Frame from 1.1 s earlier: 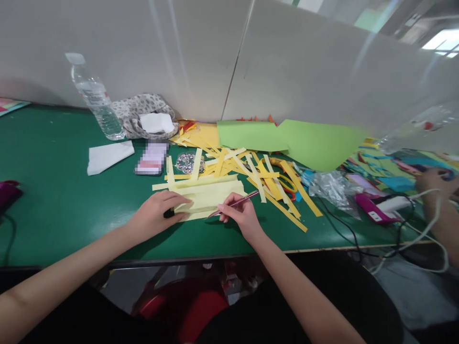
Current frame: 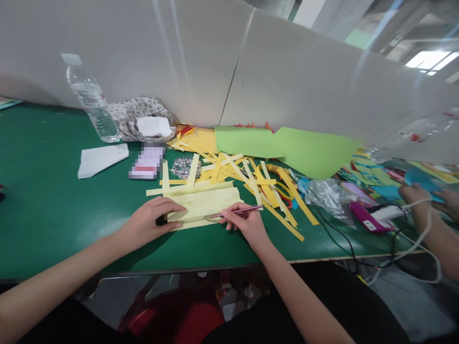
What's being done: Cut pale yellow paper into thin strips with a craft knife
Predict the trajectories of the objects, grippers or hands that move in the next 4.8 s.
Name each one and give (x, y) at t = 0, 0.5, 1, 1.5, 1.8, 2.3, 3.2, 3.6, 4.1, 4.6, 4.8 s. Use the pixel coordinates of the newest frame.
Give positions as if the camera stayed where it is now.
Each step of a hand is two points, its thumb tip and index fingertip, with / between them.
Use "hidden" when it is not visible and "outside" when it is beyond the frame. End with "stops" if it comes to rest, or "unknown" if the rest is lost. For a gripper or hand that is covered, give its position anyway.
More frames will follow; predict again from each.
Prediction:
purple craft knife: (236, 212) (252, 211) (224, 215) (217, 215) (224, 214) (248, 212) (279, 204) (220, 214) (259, 208) (263, 213) (245, 214)
right hand: (220, 210)/(225, 215) (236, 207)/(240, 213) (208, 214)/(212, 219) (202, 214)/(207, 218) (210, 214)/(214, 218) (234, 210)/(238, 215) (262, 200)/(265, 206) (204, 213)/(208, 218) (247, 206)/(250, 210) (250, 209)/(253, 214) (230, 212)/(233, 216)

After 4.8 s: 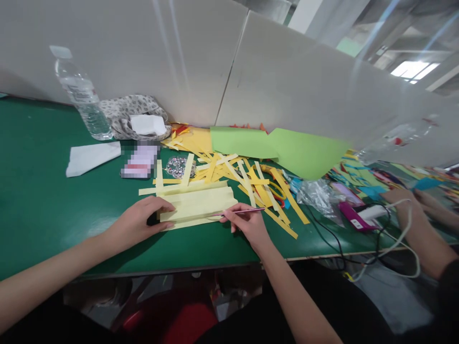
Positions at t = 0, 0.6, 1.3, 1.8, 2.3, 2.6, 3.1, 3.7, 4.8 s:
purple craft knife: (238, 213) (258, 210) (276, 210) (221, 214) (215, 217) (219, 215) (218, 216) (207, 236) (214, 243)
right hand: (223, 211)/(226, 215) (244, 207)/(247, 211) (263, 205)/(267, 211) (202, 214)/(206, 219) (197, 216)/(202, 221) (200, 214)/(205, 220) (199, 214)/(205, 220) (197, 233)/(182, 226) (199, 241)/(197, 245)

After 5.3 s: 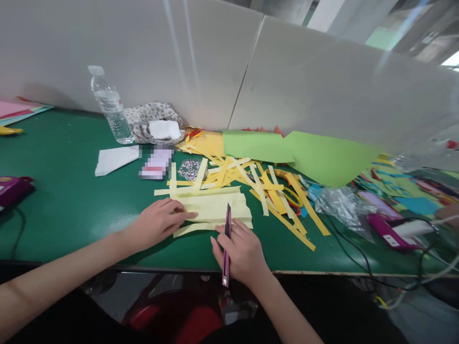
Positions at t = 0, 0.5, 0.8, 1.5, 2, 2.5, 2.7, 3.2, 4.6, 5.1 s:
purple craft knife: (227, 244) (228, 250) (228, 254) (262, 209) (227, 230) (239, 233) (255, 229) (272, 214) (224, 222) (231, 218)
creased pale yellow paper sheet: (212, 207) (212, 209) (212, 207) (207, 187) (173, 156) (174, 181) (186, 198) (210, 215) stops
pale yellow paper strip: (212, 226) (212, 232) (213, 240) (260, 199) (258, 205) stops
left hand: (181, 219)/(197, 216) (181, 219)/(197, 216) (181, 219)/(197, 216) (173, 199)/(174, 194) (176, 206)/(178, 192) (192, 237)/(193, 221) (177, 212)/(175, 211) (179, 227)/(180, 209) (181, 229)/(184, 215) (172, 232)/(167, 228)
right hand: (216, 238)/(216, 244) (217, 241)/(215, 251) (216, 246)/(215, 256) (247, 207)/(254, 207) (210, 227)/(216, 229) (220, 232)/(226, 234) (235, 228)/(241, 225) (253, 210)/(262, 204) (203, 224)/(204, 227) (211, 220)/(215, 224)

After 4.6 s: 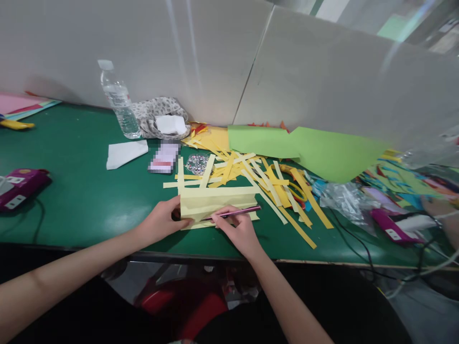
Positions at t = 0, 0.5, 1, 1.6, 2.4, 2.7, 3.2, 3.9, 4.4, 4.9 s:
creased pale yellow paper sheet: (217, 206) (217, 206) (228, 201) stops
left hand: (191, 219)/(193, 206) (184, 222)/(179, 218) (199, 220)/(198, 208) (191, 220)/(196, 206) (192, 221)/(195, 206) (191, 222)/(195, 209) (192, 221)/(194, 210) (192, 221)/(194, 210) (192, 221)/(194, 212) (190, 222)/(194, 220)
right hand: (213, 215)/(214, 217) (220, 210)/(224, 215) (217, 210)/(221, 214) (206, 213)/(210, 217) (205, 216)/(208, 218) (206, 216)/(209, 218) (210, 214)/(213, 218) (208, 215)/(210, 219) (209, 215)/(212, 218) (213, 212)/(217, 216)

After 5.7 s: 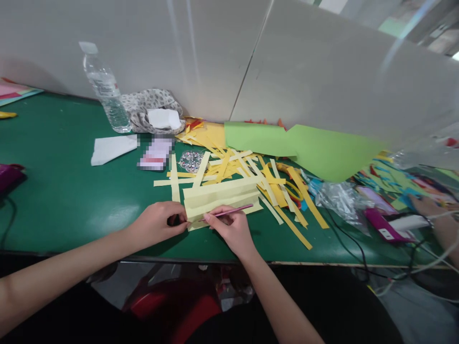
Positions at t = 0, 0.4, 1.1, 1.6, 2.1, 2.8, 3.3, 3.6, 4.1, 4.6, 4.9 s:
purple craft knife: (227, 213) (241, 208) (228, 214) (248, 228) (223, 231) (218, 231) (259, 220) (261, 223) (261, 225) (218, 227) (221, 244)
left hand: (187, 221)/(180, 225) (189, 222)/(179, 226) (188, 221)/(180, 226) (189, 211)/(178, 223) (189, 207)/(180, 222) (192, 213)/(188, 219) (190, 212)/(178, 214) (189, 212)/(179, 207) (186, 211)/(189, 211) (189, 217)/(190, 218) (178, 210)/(175, 206)
right hand: (205, 215)/(208, 218) (219, 210)/(222, 213) (206, 214)/(208, 218) (227, 212)/(219, 206) (212, 215)/(206, 223) (212, 213)/(210, 220) (250, 210)/(256, 214) (253, 212)/(258, 214) (257, 213)/(261, 216) (223, 215)/(216, 222) (228, 232)/(219, 235)

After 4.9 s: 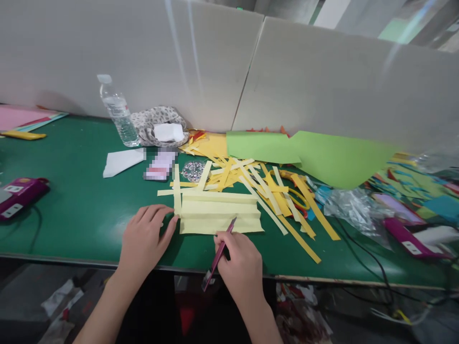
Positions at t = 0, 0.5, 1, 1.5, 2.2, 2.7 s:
purple craft knife: (219, 253) (225, 267) (247, 249) (227, 225) (228, 225) (242, 224)
left hand: (177, 219)/(175, 215) (185, 223)/(182, 216) (185, 228)/(177, 222) (183, 229)/(179, 224) (182, 229)/(177, 226) (182, 230)/(176, 227)
right hand: (226, 241)/(216, 244) (221, 251)/(220, 257) (219, 231)/(207, 238) (207, 220)/(214, 229) (207, 220)/(214, 228) (224, 218)/(231, 226)

